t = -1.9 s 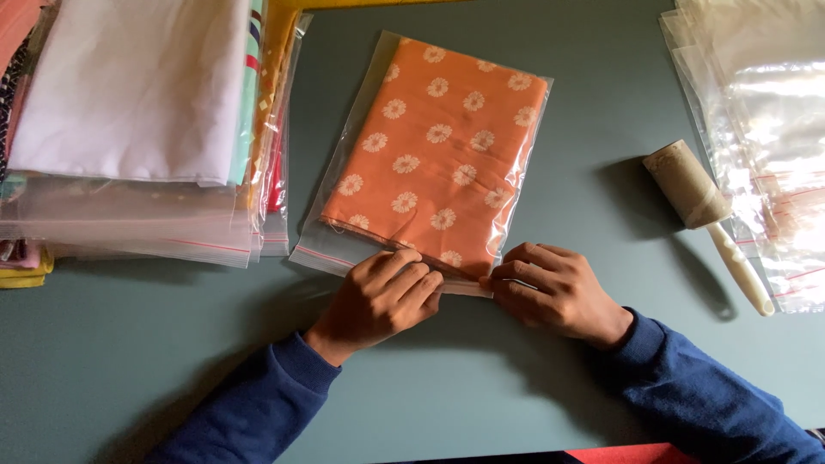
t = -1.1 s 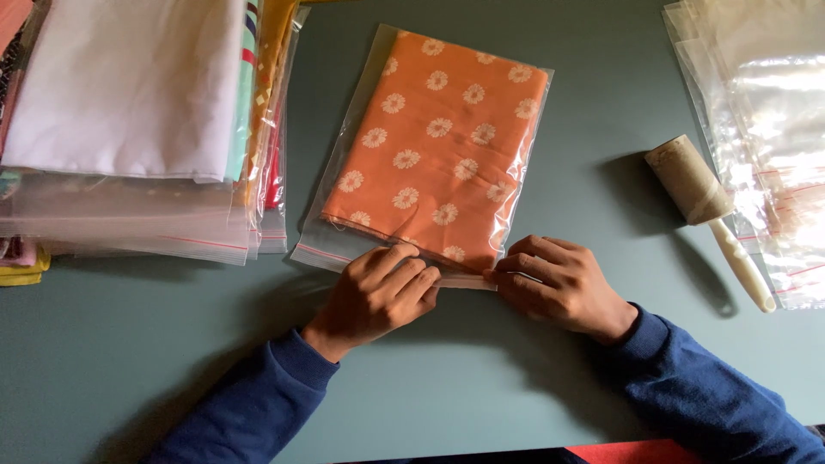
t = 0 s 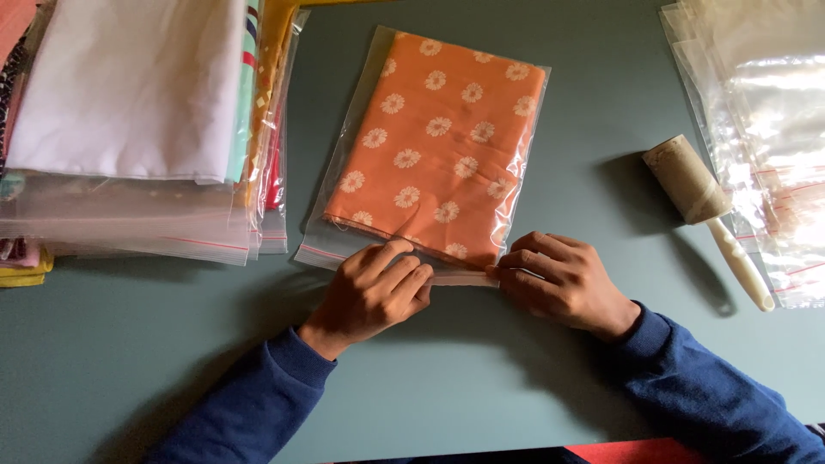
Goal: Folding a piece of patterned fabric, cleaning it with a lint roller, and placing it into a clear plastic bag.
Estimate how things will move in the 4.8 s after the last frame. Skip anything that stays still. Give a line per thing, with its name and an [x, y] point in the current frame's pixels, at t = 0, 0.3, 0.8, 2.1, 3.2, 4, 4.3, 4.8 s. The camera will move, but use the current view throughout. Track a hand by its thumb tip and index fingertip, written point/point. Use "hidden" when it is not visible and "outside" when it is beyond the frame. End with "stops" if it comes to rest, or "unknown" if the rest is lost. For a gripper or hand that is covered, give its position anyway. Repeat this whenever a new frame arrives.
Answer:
clear zip bag with orange floral fabric: [428, 155] [428, 154] [428, 153] [431, 151] [434, 147] [437, 145] stops
left hand: [429, 270]/[419, 274] [428, 268]/[417, 274] [426, 265]/[412, 271] [411, 261]/[409, 264] [406, 256]/[400, 263] [401, 251]/[397, 257] [395, 253]/[395, 258] [390, 248]/[393, 255]
right hand: [500, 269]/[503, 282] [502, 268]/[505, 281] [505, 265]/[509, 276] [515, 252]/[521, 265] [520, 241]/[528, 260] [527, 236]/[533, 253] [531, 234]/[536, 251] [537, 227]/[543, 244]

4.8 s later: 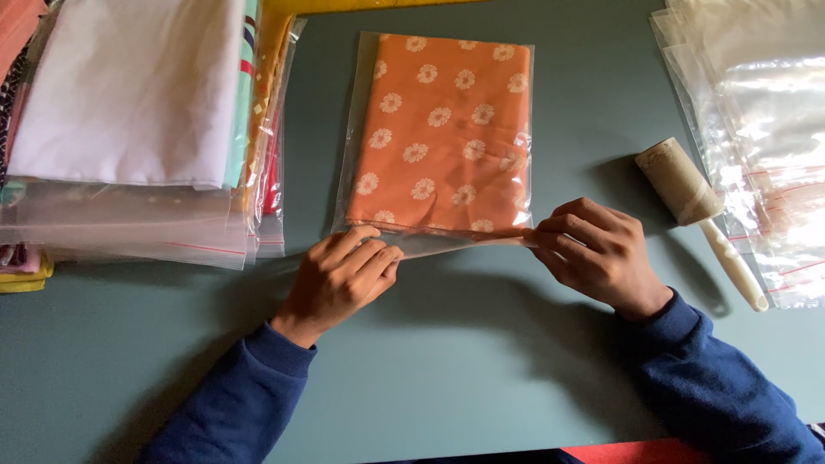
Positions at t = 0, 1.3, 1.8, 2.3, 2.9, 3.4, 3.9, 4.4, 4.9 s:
clear zip bag with orange floral fabric: [436, 146] [441, 144] [444, 143] [447, 141] [446, 140] [447, 139] [449, 138] [452, 137] [455, 152]
left hand: [386, 251]/[389, 257] [382, 250]/[384, 260] [383, 250]/[387, 256] [381, 244]/[382, 259] [368, 242]/[369, 259] [364, 241]/[364, 262] [369, 240]/[364, 260] [382, 240]/[368, 246] [392, 259]/[352, 263]
right hand: [530, 229]/[537, 246] [540, 222]/[548, 236] [548, 217]/[556, 229] [547, 216]/[554, 216] [548, 217]/[556, 215] [550, 211]/[564, 214] [555, 206]/[565, 207] [563, 194]/[573, 201] [573, 216]/[588, 226]

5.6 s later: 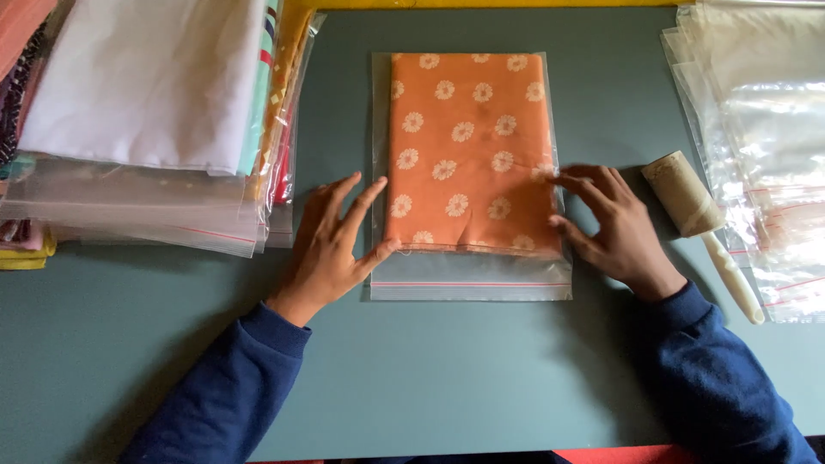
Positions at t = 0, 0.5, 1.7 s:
left hand: [398, 243]/[382, 180] [405, 257]/[403, 206] [412, 251]/[403, 192]
right hand: [547, 213]/[554, 181] [533, 233]/[533, 184] [550, 237]/[540, 176]

